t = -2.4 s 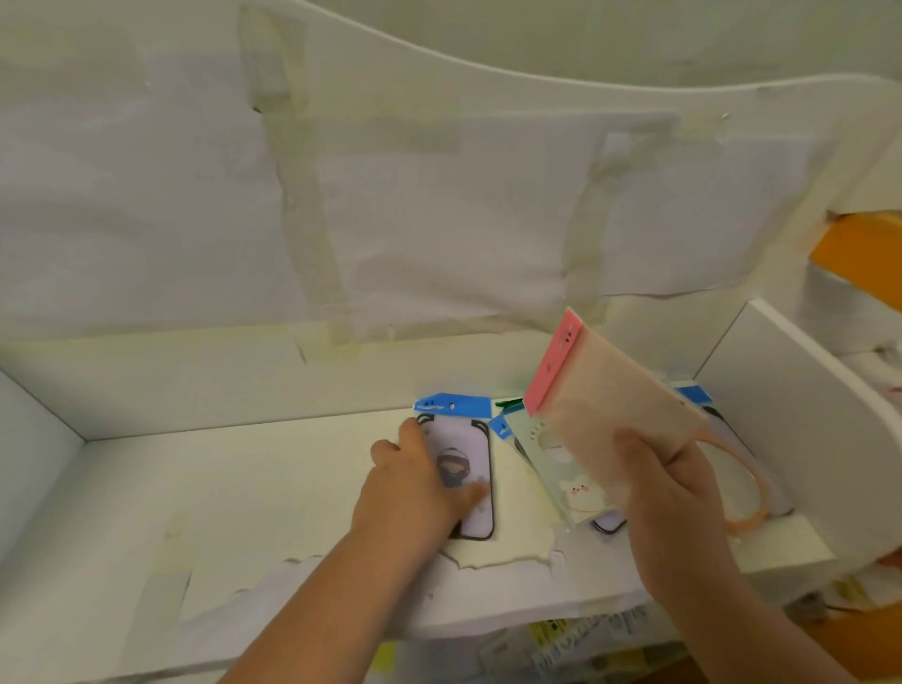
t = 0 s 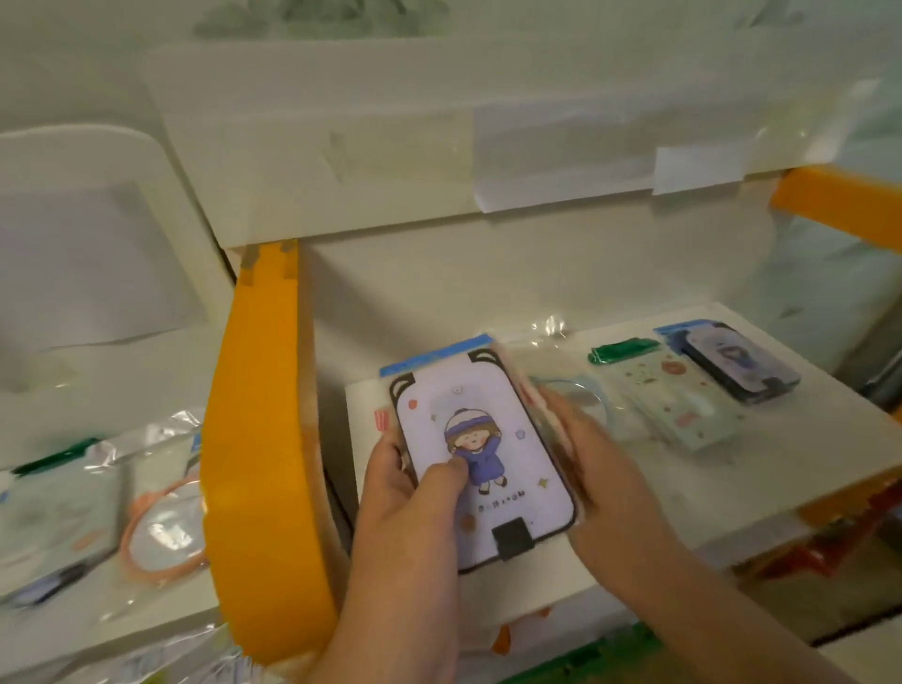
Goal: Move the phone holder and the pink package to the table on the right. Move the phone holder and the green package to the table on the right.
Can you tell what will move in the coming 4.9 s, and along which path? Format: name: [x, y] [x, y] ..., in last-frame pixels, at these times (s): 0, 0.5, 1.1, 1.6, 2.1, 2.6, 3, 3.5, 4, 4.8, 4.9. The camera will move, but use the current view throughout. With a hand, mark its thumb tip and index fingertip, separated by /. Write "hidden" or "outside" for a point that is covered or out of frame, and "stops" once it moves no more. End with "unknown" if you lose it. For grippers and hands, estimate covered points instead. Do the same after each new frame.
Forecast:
purple cartoon phone holder: [479, 454] [459, 436] [436, 415] [623, 361] [723, 350] [735, 354] stops
pink quilted package: [547, 423] [508, 434] [466, 445] [437, 451] stops

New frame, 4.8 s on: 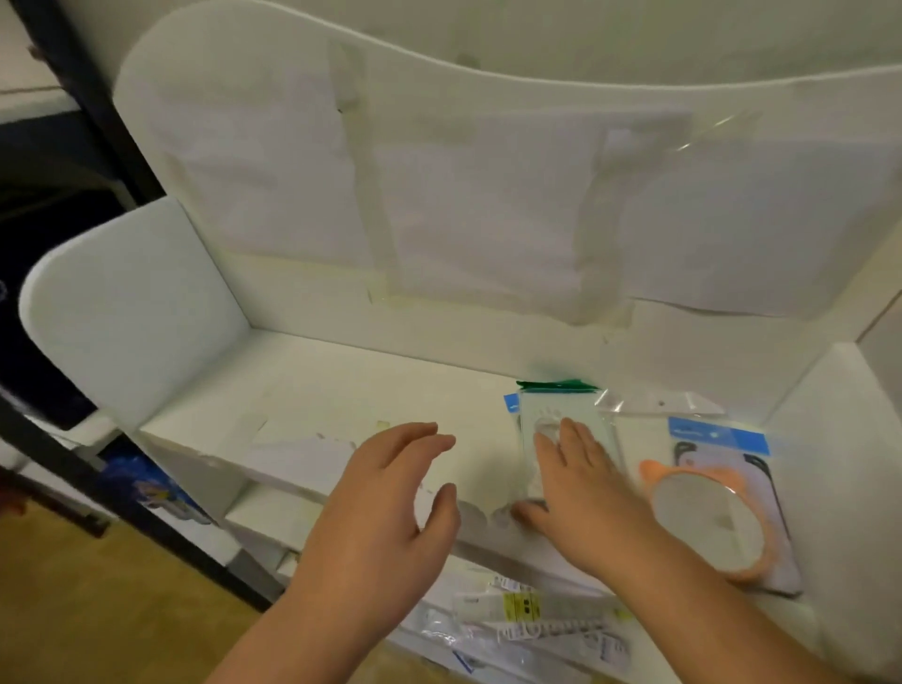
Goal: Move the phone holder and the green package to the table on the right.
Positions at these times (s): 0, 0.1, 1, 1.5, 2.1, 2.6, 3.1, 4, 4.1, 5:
purple cartoon phone holder: [563, 476] [563, 476] [563, 476] [577, 467] [535, 425] [470, 382] [659, 503] hidden hidden outside
pale green package: [567, 437] [564, 435] [626, 439] [678, 453] [678, 425] [679, 441] outside hidden hidden outside
left hand: [454, 485]/[459, 430] [448, 471]/[458, 424] [512, 437]/[506, 397] [588, 467]/[550, 380] [512, 404]/[504, 390] [446, 337]/[472, 349] [640, 513]/[694, 490] unknown
right hand: [513, 493]/[541, 421] [509, 483]/[537, 417] [631, 451]/[629, 440] [687, 471]/[693, 460] [691, 439]/[689, 430] [680, 457]/[711, 440] outside unknown

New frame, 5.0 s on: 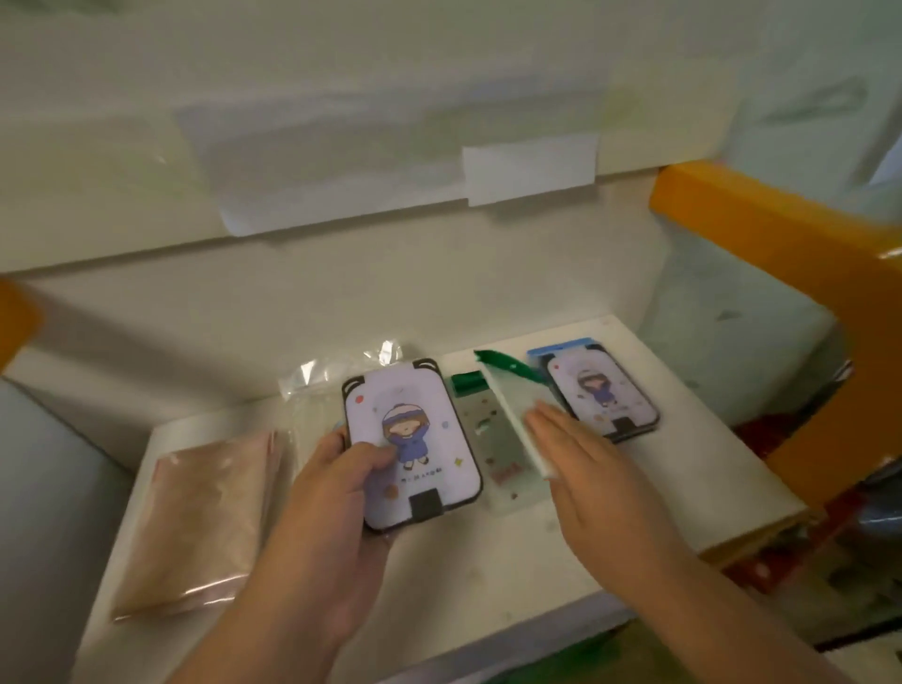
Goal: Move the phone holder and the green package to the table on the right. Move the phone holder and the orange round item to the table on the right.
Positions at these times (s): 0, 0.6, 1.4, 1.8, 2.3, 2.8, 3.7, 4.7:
purple cartoon phone holder: [410, 443] [447, 443] [602, 380] [600, 387] [600, 387] hidden hidden hidden
pale green package: [521, 412] [496, 420] [481, 414] [481, 414] [481, 414] [481, 414] hidden hidden
left hand: [398, 451]/[408, 413] [448, 455]/[444, 405] [603, 394]/[599, 366] [576, 392]/[539, 344] [372, 548]/[325, 435] unknown
right hand: [555, 485]/[531, 412] [514, 524]/[495, 455] [728, 442]/[713, 402] [685, 436]/[666, 396] [470, 486]/[452, 437] outside outside outside

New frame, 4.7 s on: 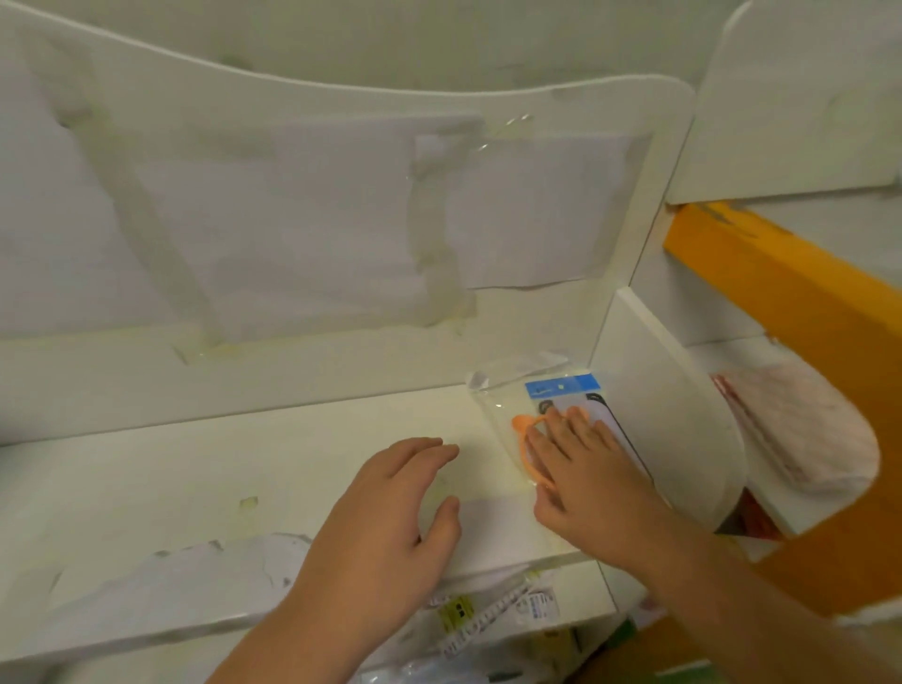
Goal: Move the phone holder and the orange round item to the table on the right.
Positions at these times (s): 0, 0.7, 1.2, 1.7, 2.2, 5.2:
purple cartoon phone holder: [589, 430] [589, 430] [577, 453] [589, 457] [476, 410] outside
orange round mirror in clear bag: [561, 448] [568, 427] [651, 410] [678, 408] [648, 395] hidden
left hand: [456, 505]/[461, 445] [467, 476]/[474, 424] [597, 456]/[557, 423] [604, 473]/[544, 403] [457, 375]/[445, 381] outside
right hand: [541, 488]/[536, 428] [572, 451]/[545, 412] [649, 405]/[651, 414] [679, 402]/[694, 403] [648, 393]/[664, 366] unknown

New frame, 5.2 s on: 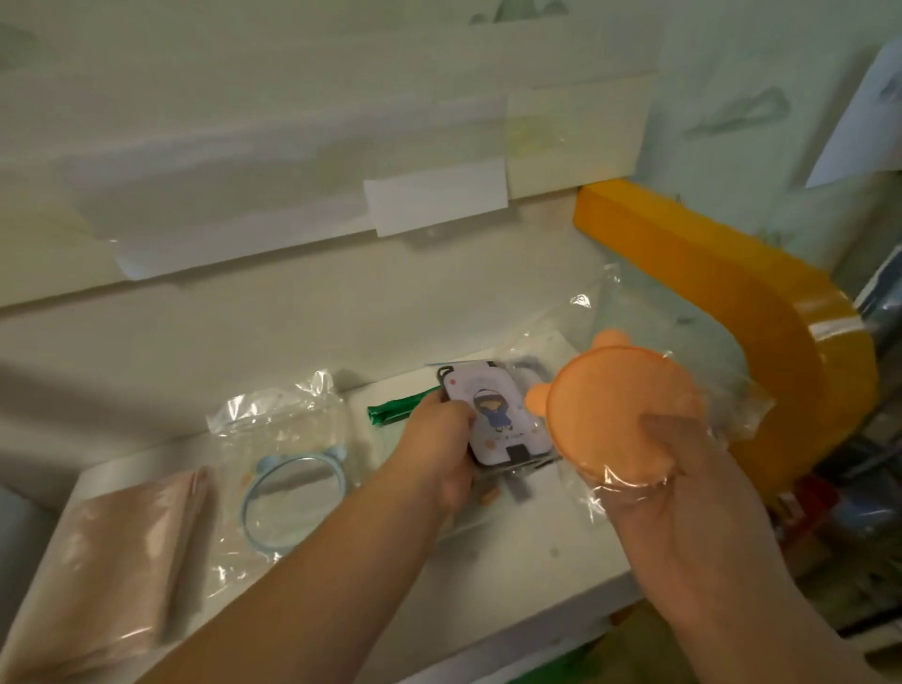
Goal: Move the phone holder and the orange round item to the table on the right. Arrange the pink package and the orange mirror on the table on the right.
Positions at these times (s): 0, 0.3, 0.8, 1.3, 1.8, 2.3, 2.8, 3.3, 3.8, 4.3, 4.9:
pink quilted package: [110, 567] [110, 567] [110, 567] [110, 567] [110, 567] [117, 554] [134, 559] [123, 559] [77, 593] [87, 594] [118, 521]
purple cartoon phone holder: [493, 413] [517, 400] [521, 402] stops
orange round mirror in clear bag: hidden [632, 408] [525, 400] [307, 484] [295, 486] [307, 485] stops
left hand: [470, 425]/[491, 392] [506, 402]/[508, 382] [320, 436]/[317, 384] [126, 560]/[138, 500] [59, 611]/[65, 538] [77, 614]/[74, 588] [74, 589]/[27, 571] [85, 578]/[75, 567] [57, 634]/outside [72, 635]/[13, 577] [75, 566]/[91, 563]

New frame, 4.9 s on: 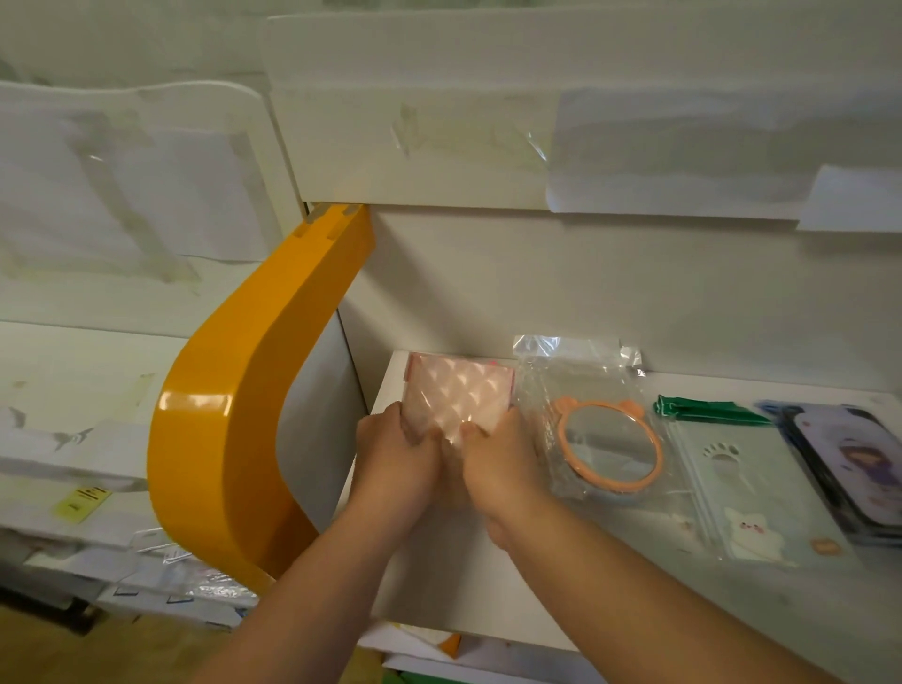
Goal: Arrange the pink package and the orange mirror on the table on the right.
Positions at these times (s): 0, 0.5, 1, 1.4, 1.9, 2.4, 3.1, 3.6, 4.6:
pink quilted package: [457, 406] [446, 415] [437, 424] stops
orange round mirror in clear bag: [610, 446] [610, 446] [600, 443] [600, 448] [598, 444] [607, 430] [607, 447] [603, 445] [583, 432]
stack of bagged round mirrors with a blue one: hidden hidden hidden hidden [606, 452] [612, 396] [612, 407] [609, 408] [586, 445]
left hand: [428, 427]/[434, 431] [423, 416]/[409, 421] [604, 467]/[574, 427] [577, 444]/[525, 399] [597, 432]/[576, 439] [595, 431]/[592, 390] [579, 449]/[584, 415] [585, 448]/[617, 434] [560, 442]/[542, 428]
right hand: [463, 426]/[470, 410] [460, 432]/[450, 407] [600, 455]/[603, 426] [594, 467]/[606, 433] [600, 463]/[605, 435] [612, 423]/[641, 373] [608, 451]/[626, 384] [613, 447]/[623, 403] [600, 438]/[602, 452]

